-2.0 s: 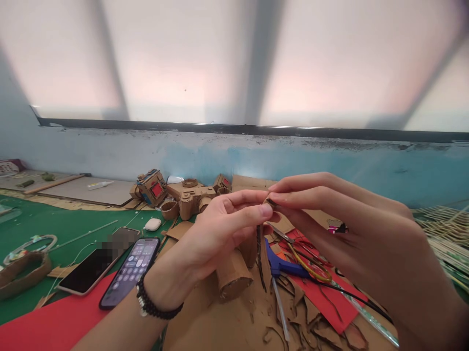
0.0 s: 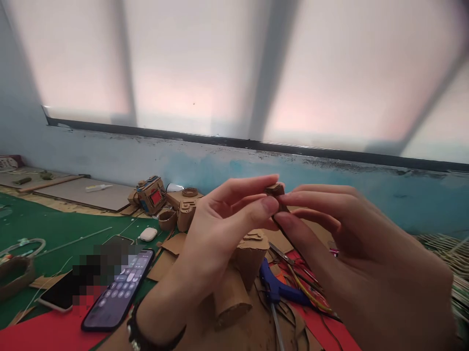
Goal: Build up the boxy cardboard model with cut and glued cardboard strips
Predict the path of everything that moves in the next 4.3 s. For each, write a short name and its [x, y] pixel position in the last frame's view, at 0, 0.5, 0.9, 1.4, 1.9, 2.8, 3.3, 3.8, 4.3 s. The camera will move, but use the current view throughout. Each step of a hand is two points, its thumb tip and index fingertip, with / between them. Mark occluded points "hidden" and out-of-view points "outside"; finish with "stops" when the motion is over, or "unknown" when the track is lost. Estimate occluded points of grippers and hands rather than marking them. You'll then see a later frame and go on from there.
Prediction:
long cardboard strip: [282, 207] [304, 236] [302, 234] [285, 250] [280, 241] [283, 249] [278, 260] outside outside
left hand: [284, 200]/[276, 182] [277, 208]/[279, 198] [272, 203]/[275, 199] [261, 197]/[263, 189] [253, 197]/[251, 191] [253, 220]/[251, 212] [263, 211]/[258, 212] [313, 317]/[318, 324] outside
right hand: [284, 210]/[277, 207] [274, 223]/[280, 213] [276, 220]/[279, 210] [269, 221]/[260, 204] [270, 238]/[248, 218] [271, 250]/[256, 239] [276, 252]/[256, 241] [309, 266]/[301, 270] [284, 293]/[271, 273]

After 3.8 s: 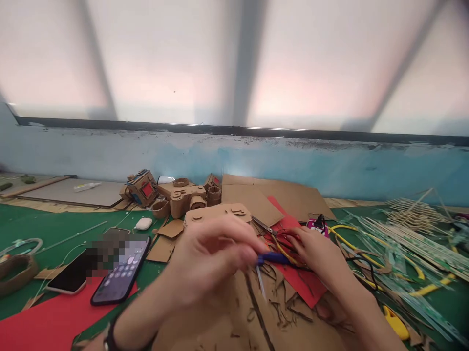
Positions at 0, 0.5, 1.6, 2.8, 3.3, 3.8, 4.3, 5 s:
long cardboard strip: [258, 307] [282, 334] [200, 285] [191, 292] [195, 296] [204, 318] [211, 324] [206, 322]
blue hot glue gun: [271, 257] [271, 257] [291, 220] [253, 233] [263, 243] [261, 249] [277, 255] [257, 253]
left hand: [264, 250]/[269, 256] [286, 313]/[301, 291] [210, 226]/[213, 224] [216, 227]/[229, 228] [218, 229]/[224, 225] [238, 249]/[248, 248] [247, 256]/[257, 254] [241, 250]/[249, 248]
right hand: [289, 233]/[283, 237] [269, 257]/[258, 243] [294, 223]/[291, 223] [273, 237]/[266, 237] [281, 254]/[276, 263] [300, 273]/[276, 264] [319, 277]/[287, 270] [310, 281]/[273, 265]

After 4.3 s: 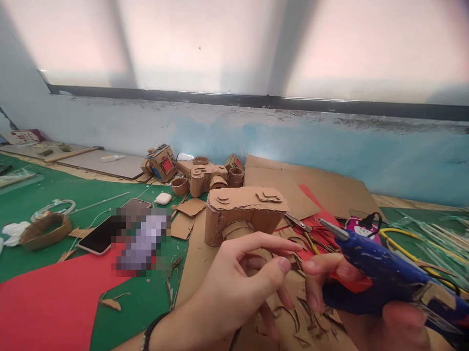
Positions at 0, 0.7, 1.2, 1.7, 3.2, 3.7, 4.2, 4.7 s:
long cardboard strip: [245, 331] [240, 330] [228, 278] [241, 295] [257, 339] [263, 340] [271, 343] [270, 342]
blue hot glue gun: [392, 281] [385, 279] [377, 281] [369, 283] [364, 296] [360, 290] [356, 284] [356, 284]
left hand: [299, 258]/[305, 254] [289, 248]/[296, 246] [243, 208]/[247, 205] [263, 227]/[256, 217] [309, 272]/[294, 270] [314, 278]/[294, 276] [315, 275]/[295, 251] [315, 277]/[301, 267]
right hand: [411, 307]/[343, 281] [409, 316]/[331, 274] unknown

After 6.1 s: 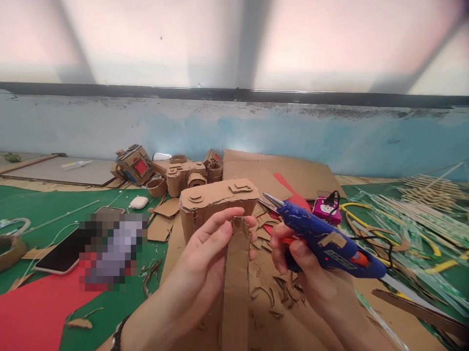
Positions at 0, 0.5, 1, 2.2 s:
long cardboard strip: [237, 288] [251, 299] [255, 312] [237, 294]
blue hot glue gun: [326, 242] [317, 250] [317, 263] [326, 220]
left hand: [235, 218]/[241, 212] [265, 240]/[270, 242] [276, 255]/[265, 257] [245, 232]/[244, 233]
right hand: [287, 237]/[269, 238] [269, 250]/[270, 245] [267, 257]/[273, 258] [289, 215]/[284, 213]

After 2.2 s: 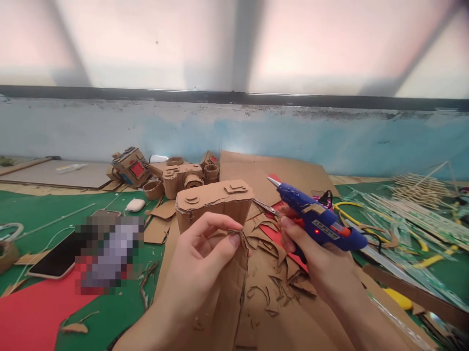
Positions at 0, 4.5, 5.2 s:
long cardboard strip: [231, 292] [307, 314] [306, 305]
left hand: [239, 232]/[238, 233] [268, 251]/[262, 254] [267, 241]/[258, 243]

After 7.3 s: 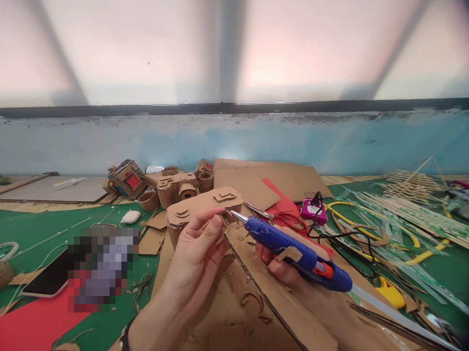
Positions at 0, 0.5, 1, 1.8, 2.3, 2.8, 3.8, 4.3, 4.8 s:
long cardboard strip: [267, 285] [282, 295] [289, 298] [289, 298] [267, 283] [268, 290] stops
blue hot glue gun: [295, 253] [308, 249] [312, 249] [319, 254] [307, 256] [303, 265] [296, 282] [300, 280] [303, 280]
left hand: [225, 216]/[218, 211] [248, 235]/[239, 232] [259, 238]/[257, 232] [251, 234]/[245, 229] [223, 213]/[218, 206] [228, 217]/[218, 211] [233, 218]/[221, 212] stops
right hand: [259, 253]/[263, 263] [261, 242]/[267, 246] [264, 238]/[266, 243] [274, 241]/[273, 245] [270, 255]/[282, 269] unknown

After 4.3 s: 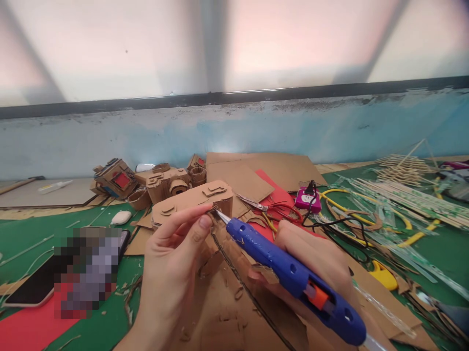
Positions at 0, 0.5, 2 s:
long cardboard strip: [253, 288] [251, 287] [250, 279]
blue hot glue gun: [289, 273] [292, 272] [305, 262]
right hand: [258, 248]/[285, 274] [250, 262]/[282, 269] [258, 261]/[277, 261]

